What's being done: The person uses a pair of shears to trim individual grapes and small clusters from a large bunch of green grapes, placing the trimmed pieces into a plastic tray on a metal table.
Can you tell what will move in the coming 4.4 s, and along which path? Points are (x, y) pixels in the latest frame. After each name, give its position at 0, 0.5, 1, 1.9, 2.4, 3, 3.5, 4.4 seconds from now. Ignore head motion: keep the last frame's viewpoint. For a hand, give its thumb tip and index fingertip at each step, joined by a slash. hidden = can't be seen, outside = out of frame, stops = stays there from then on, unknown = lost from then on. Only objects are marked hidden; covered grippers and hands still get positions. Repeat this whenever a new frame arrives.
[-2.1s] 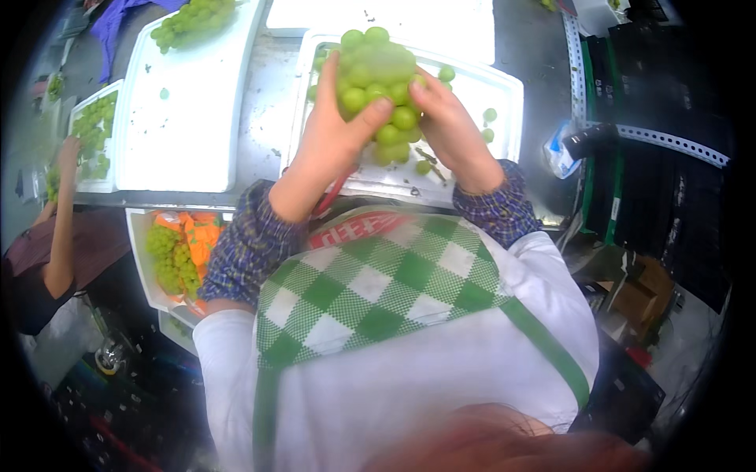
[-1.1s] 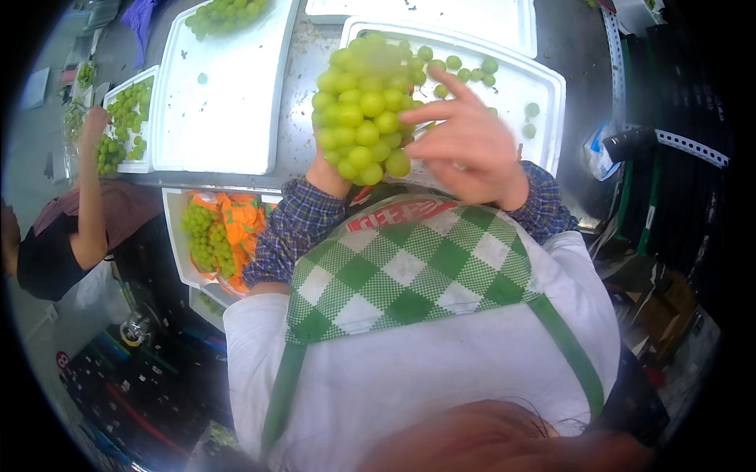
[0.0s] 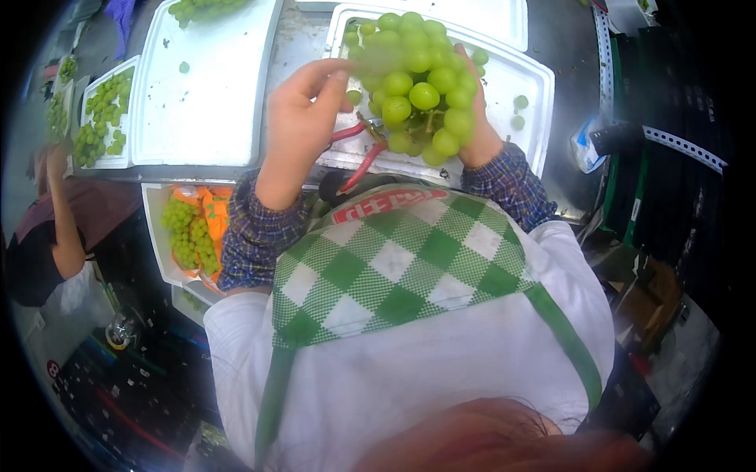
plump green grape bunch: (419, 85) (424, 84) (433, 85) (253, 90) (200, 80) (222, 29) stops
left hand: (342, 76)/(348, 67) (328, 70)/(330, 55) (336, 78)/(334, 50) (210, 94)/(246, 63) (168, 103)/(187, 65) (194, 63)/(202, 60) (172, 226)/(169, 222) (238, 242)/(210, 256)
right hand: (463, 44)/(411, 41) (450, 60)/(404, 55) (456, 54)/(404, 47) (383, 79)/(353, 70) (392, 78)/(366, 72) (398, 82)/(376, 74) (395, 91)/(376, 88) (381, 101)/(364, 99)

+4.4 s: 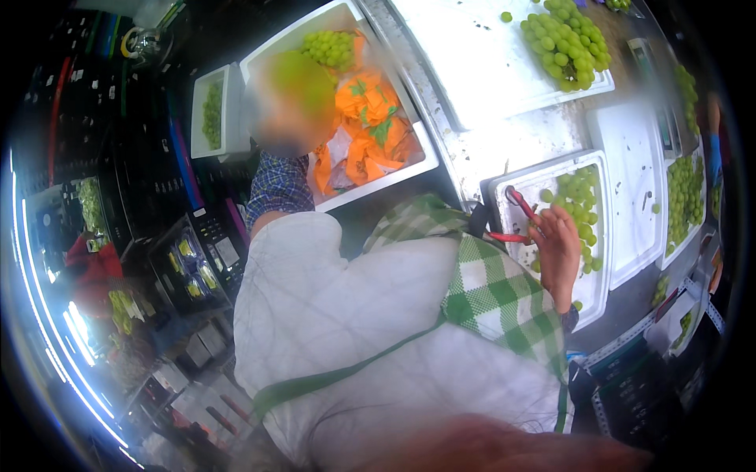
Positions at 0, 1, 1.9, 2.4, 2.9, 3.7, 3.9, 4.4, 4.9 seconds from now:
long green grape bunch: hidden (314, 108) (526, 179) (570, 225) (590, 259) (582, 236) (578, 236) (586, 228) (619, 238)
orange and white paper wrapper: hidden (313, 132) (469, 194) (529, 190) (520, 175) (369, 116) (379, 114) stops
left hand: (323, 123)/(291, 99) (307, 104)/(314, 102) (483, 126)/(508, 122) (527, 118)/(521, 139) (507, 104)/(504, 126) (387, 76)/(353, 54) (531, 158)/(534, 121) (565, 162)/(576, 188) (605, 229)/(610, 205)
right hand: (562, 223)/(553, 206) (551, 206)/(541, 192) (539, 194)/(553, 140) (593, 209)/(575, 181) (598, 243)/(568, 204) (602, 240)/(587, 208) (600, 236)/(586, 204) (603, 251)/(603, 219) (626, 245)/(623, 211)

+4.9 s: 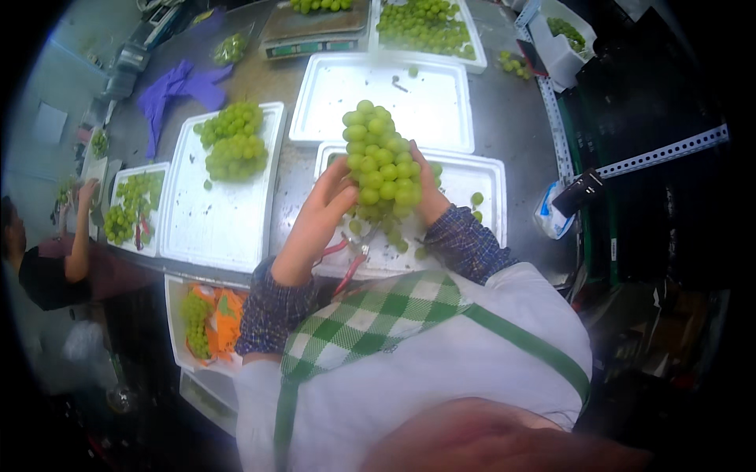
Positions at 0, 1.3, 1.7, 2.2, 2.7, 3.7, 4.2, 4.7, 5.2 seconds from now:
long green grape bunch: (380, 159) (455, 36) (454, 36) (452, 39) (448, 35) outside outside hidden hidden
left hand: (348, 189)/(346, 165) (263, 262)/(262, 256) (261, 265)/(262, 260) (262, 265)/(262, 261) (262, 266)/(262, 261) (267, 265)/(267, 260) (261, 274)/(262, 267) (228, 338)/(223, 335) (245, 340)/(238, 340)
right hand: (409, 138)/(370, 139) (479, 37)/(464, 25) (478, 36)/(465, 26) (475, 38)/(462, 31) (474, 34)/(463, 27) (431, 54)/(423, 55) (408, 109)/(407, 107) (409, 119)/(408, 115) (416, 119)/(413, 114)

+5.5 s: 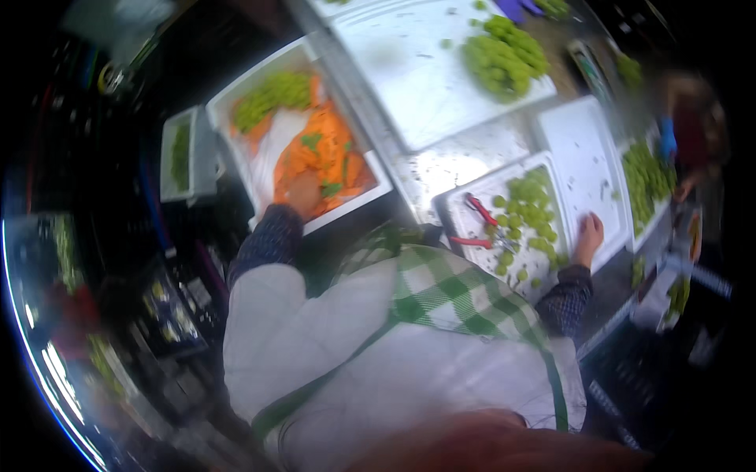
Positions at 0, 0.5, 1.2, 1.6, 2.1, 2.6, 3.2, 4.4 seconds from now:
large green grape bunch: (287, 91) (287, 91) (287, 91) (296, 83) (296, 80) (292, 80) (291, 61) (574, 258)
orange and white paper wrapper: (315, 91) (315, 91) (315, 91) (315, 91) (310, 99) (310, 96) (296, 104) (537, 179)
left hand: (316, 183)/(313, 175) (289, 132)/(289, 127) (278, 93)/(295, 91) (277, 94)/(291, 91) (281, 93)/(294, 87) (310, 104)/(293, 91) (267, 82)/(276, 69) (527, 134)/(528, 142)
right hand: (589, 216)/(589, 212) (592, 218)/(592, 214) (588, 222)/(588, 218) (585, 224)/(586, 220) (585, 223)/(585, 219) (584, 220)/(585, 217) (586, 214)/(590, 207) (595, 277)/(589, 238)

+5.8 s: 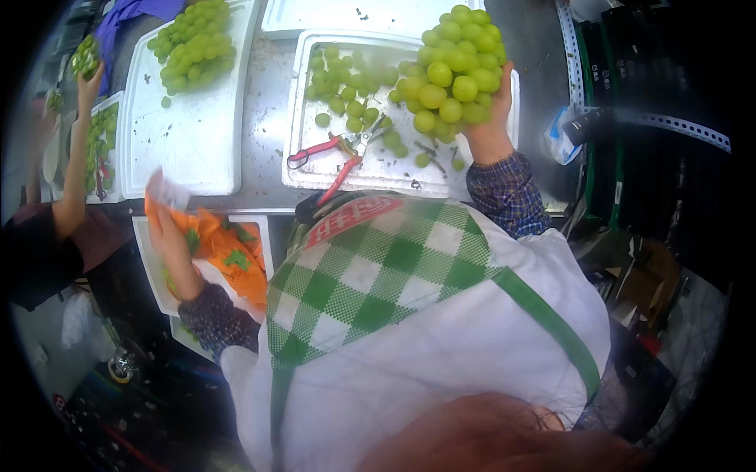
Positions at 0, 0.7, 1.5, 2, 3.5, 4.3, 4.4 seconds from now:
large green grape bunch: (456, 73) (417, 86) (412, 91) (433, 90) (457, 96) (454, 108) (453, 109)
orange and white paper wrapper: (171, 212) (197, 283) stops
red-handled shears: (345, 151) (345, 151) (345, 151) hidden (339, 145) (362, 141) (361, 141)
left hand: (162, 207)/(156, 188) (368, 163)/(356, 135) (370, 153)/(361, 132) (384, 122)/(372, 93) (321, 172)/(321, 128) (326, 157)/(330, 113) (326, 157)/(328, 114)
right hand: (512, 62)/(465, 40) (468, 59)/(411, 50) (459, 63)/(402, 56) (482, 67)/(428, 50) (457, 81)/(424, 72) (458, 87)/(423, 79) (459, 87)/(424, 79)

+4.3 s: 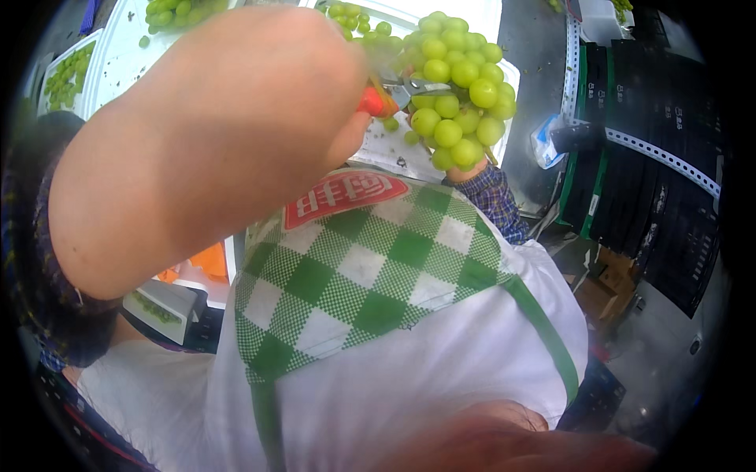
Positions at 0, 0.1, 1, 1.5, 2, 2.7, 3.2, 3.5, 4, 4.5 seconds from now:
large green grape bunch: (458, 91) (458, 91) (482, 106) (462, 91) (452, 91) (443, 93) (443, 94) (440, 94) (447, 80) (443, 82)
red-handled shears: (384, 98) (384, 97) (382, 107) (381, 113) (365, 114) (366, 114) (367, 112) (361, 111) (342, 122) (340, 117)
left hand: (340, 107)/(353, 58) (340, 107)/(350, 59) (314, 169)/(319, 136) (320, 142)/(330, 105) (303, 134)/(347, 73) (306, 132)/(354, 72) (318, 123)/(370, 67) (313, 124)/(362, 70) (310, 153)/(324, 89) (317, 144)/(328, 88)
right hand: (467, 71)/(433, 55) (468, 71)/(434, 55) (467, 79)/(430, 69) (473, 74)/(436, 63) (473, 72)/(435, 61) (472, 71)/(430, 63) (474, 70)/(427, 61) (469, 67)/(424, 59) (496, 68)/(447, 46) (495, 67)/(450, 38)

